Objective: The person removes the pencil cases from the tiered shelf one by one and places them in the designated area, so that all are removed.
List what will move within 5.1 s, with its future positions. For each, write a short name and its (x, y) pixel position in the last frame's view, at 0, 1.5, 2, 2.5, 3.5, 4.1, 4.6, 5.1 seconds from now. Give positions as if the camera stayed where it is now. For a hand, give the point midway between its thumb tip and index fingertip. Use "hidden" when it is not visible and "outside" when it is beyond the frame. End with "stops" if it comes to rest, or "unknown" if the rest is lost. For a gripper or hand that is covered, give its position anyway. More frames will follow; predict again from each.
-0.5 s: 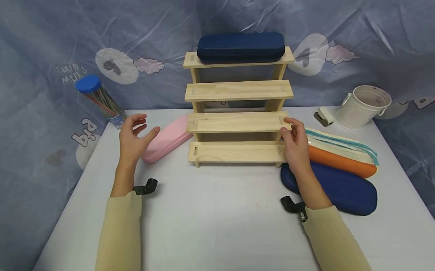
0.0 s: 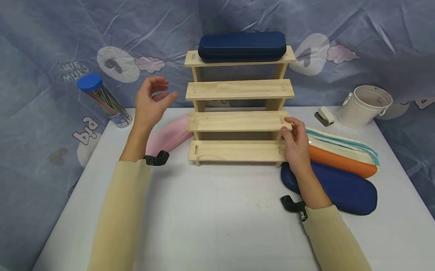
dark blue hard pencil case: (242, 46) (241, 46) (237, 49) (225, 54) (195, 66) (174, 76) (160, 83) (149, 92)
left hand: (175, 86) (217, 45) (213, 54) (199, 62) (170, 78) (149, 91) (137, 102) (128, 108)

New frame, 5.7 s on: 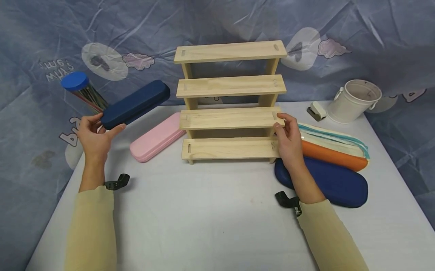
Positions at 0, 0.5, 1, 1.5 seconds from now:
dark blue hard pencil case: (135, 105) (134, 115) (135, 123) (138, 127)
left hand: (117, 118) (119, 128) (122, 134) (125, 138)

